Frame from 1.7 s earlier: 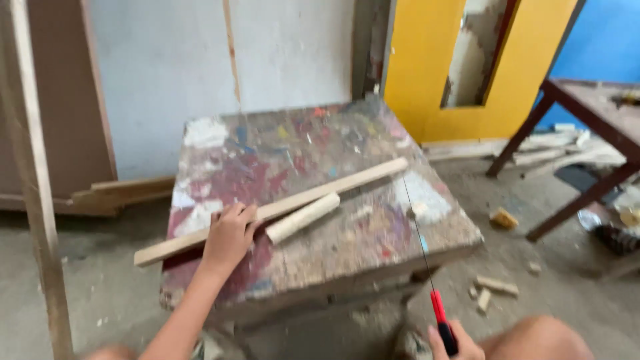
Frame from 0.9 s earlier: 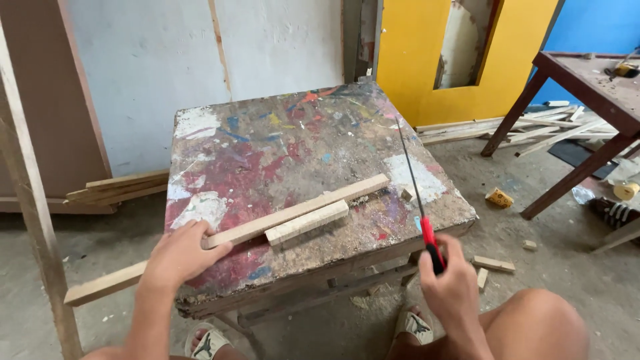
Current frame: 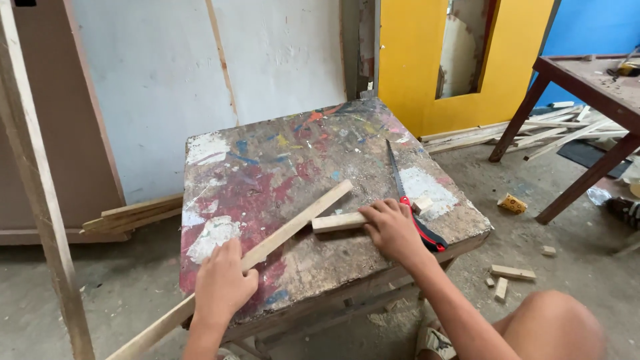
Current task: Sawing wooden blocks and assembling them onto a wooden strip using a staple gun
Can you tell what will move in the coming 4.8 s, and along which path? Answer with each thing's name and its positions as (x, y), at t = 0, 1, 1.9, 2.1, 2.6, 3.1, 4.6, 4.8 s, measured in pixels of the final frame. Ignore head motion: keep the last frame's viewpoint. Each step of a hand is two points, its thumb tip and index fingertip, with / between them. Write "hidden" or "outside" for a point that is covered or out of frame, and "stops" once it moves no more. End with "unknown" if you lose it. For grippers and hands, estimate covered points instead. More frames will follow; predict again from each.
long wooden strip: (235, 270) (240, 266) (244, 265) (245, 262) (244, 261) (243, 262) (264, 249) (262, 251)
short wooden block: (352, 220) (355, 202) (352, 205) (353, 203) (353, 203) (352, 204) (361, 203) (358, 206)
left hand: (247, 271)/(241, 264) (280, 240)/(270, 238) (325, 228)/(299, 206) (326, 224)/(303, 205) (325, 222)/(303, 204) (321, 221)/(301, 203) (318, 211)/(310, 196) (318, 210)/(311, 196)
right hand: (362, 226)/(358, 213) (364, 210)/(364, 193) (364, 214)/(360, 197) (363, 211)/(359, 196) (364, 213)/(361, 195) (363, 214)/(360, 196) (367, 226)/(370, 212) (364, 230)/(369, 216)

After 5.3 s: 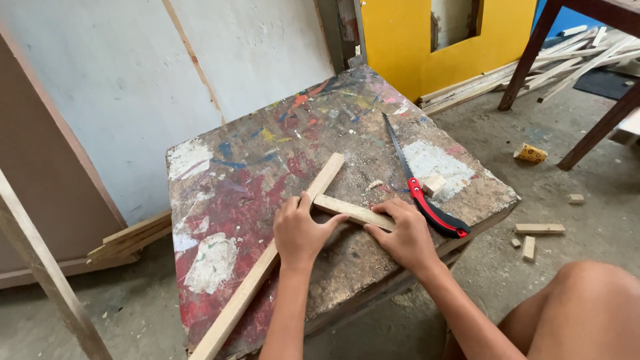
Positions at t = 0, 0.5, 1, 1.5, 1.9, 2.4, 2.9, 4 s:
long wooden strip: (263, 266) (261, 267) (259, 270) (277, 266) (303, 260) (306, 288) stops
short wooden block: (355, 212) (354, 213) (354, 213) (359, 207) (367, 207) (360, 214) (360, 215) (303, 215)
left hand: (347, 221)/(305, 194) (360, 227)/(304, 195) (357, 224)/(304, 194) (362, 219)/(311, 191) (328, 218)/(317, 203) (322, 228)/(313, 217) (318, 227)/(309, 212) (291, 215)/(262, 204)
right hand: (369, 228)/(371, 212) (366, 229)/(371, 213) (365, 230)/(367, 210) (370, 223)/(372, 207) (382, 219)/(380, 203) (378, 225)/(374, 206) (377, 226)/(374, 207) (322, 223)/(317, 205)

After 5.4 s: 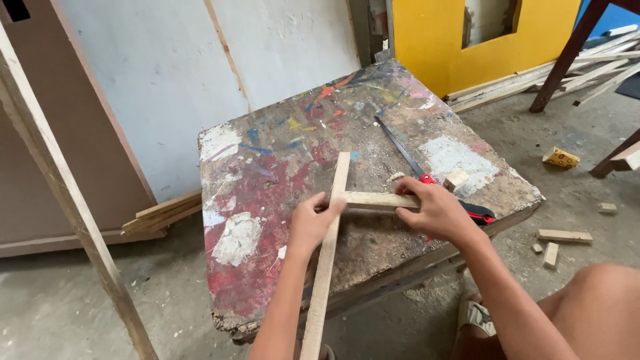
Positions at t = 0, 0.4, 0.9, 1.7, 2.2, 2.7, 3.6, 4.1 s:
long wooden strip: (323, 270) (325, 272) (324, 273) (322, 276) (324, 274) (325, 279) (328, 280) (330, 285)
left hand: (351, 204)/(327, 196) (346, 220)/(330, 204) (342, 219)/(332, 202) (339, 221)/(330, 201) (345, 219)/(331, 201) (345, 218)/(329, 202) (355, 230)/(337, 202) (375, 233)/(345, 207)
right hand: (398, 214)/(395, 196) (399, 220)/(398, 203) (399, 220)/(395, 204) (398, 214)/(391, 197) (398, 222)/(393, 201) (397, 223)/(391, 203) (397, 196)/(384, 184) (398, 195)/(383, 182)

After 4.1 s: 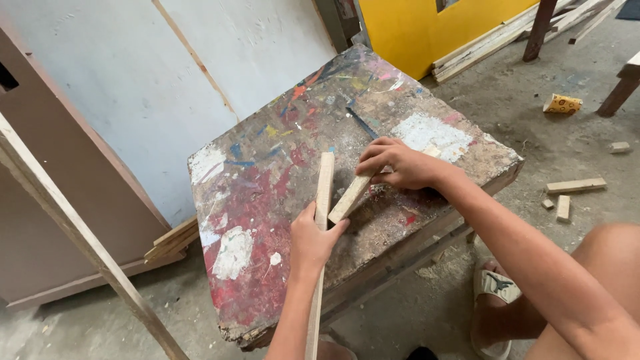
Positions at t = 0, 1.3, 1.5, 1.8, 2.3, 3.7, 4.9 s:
long wooden strip: (317, 280) (329, 288) (334, 288) (345, 290) (354, 291) (340, 279) (340, 284)
short wooden block: (353, 194) (372, 165) (378, 166) (388, 163) (393, 156) (389, 130) (384, 126)
left hand: (351, 223)/(323, 203) (347, 221)/(342, 218) (356, 206)/(347, 209) (373, 199)/(365, 201) (400, 185)/(367, 196) (367, 174)/(365, 182) (370, 181)/(374, 187)
right hand: (370, 182)/(354, 173) (389, 158)/(383, 145) (397, 157)/(390, 145) (401, 151)/(394, 139) (404, 144)/(392, 133) (390, 149)/(373, 145) (393, 144)/(368, 139)

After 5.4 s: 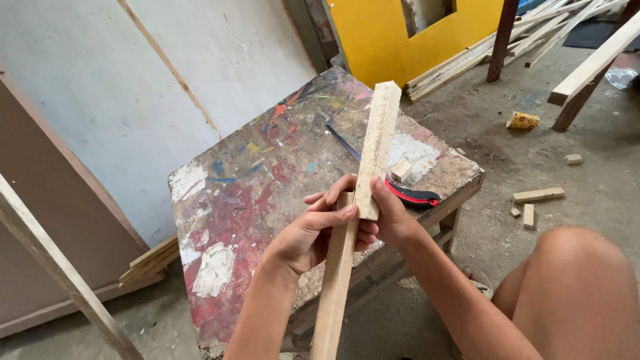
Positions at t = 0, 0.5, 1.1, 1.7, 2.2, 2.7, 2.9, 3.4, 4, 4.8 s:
long wooden strip: (332, 300) (326, 313) (328, 294) (312, 273) (315, 269) (317, 273) (317, 272) (317, 276) (319, 280) (313, 275)
short wooden block: (377, 150) (363, 158) (360, 156) (318, 158) (316, 165) (319, 166) (318, 164) (320, 166) (320, 165) (309, 165)
left hand: (362, 214)/(363, 209) (368, 226)/(353, 233) (351, 204)/(357, 222) (316, 189)/(324, 207) (314, 192)/(327, 210) (314, 191)/(325, 209) stops
right hand: (379, 176)/(327, 200) (355, 184)/(331, 199) (347, 178)/(325, 189) (388, 177)/(380, 182) (383, 210)/(374, 208) (369, 220)/(364, 214) (369, 222)/(364, 214) (372, 222)/(365, 215) (367, 233)/(364, 223) (419, 260)/(413, 273)

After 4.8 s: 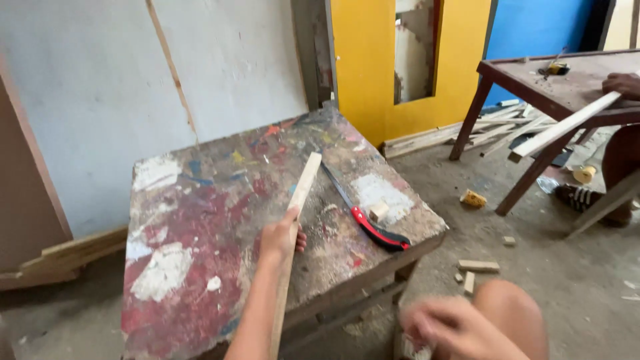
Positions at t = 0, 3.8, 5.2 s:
long wooden strip: (281, 295) (245, 280) (245, 280)
short wooden block: (304, 184) (295, 234) (212, 271)
left hand: (296, 210)/(301, 231) (131, 274)/(29, 305) (211, 290)/(200, 273)
right hand: (398, 292)/(388, 305) outside/(508, 318) (347, 223)/(339, 201)

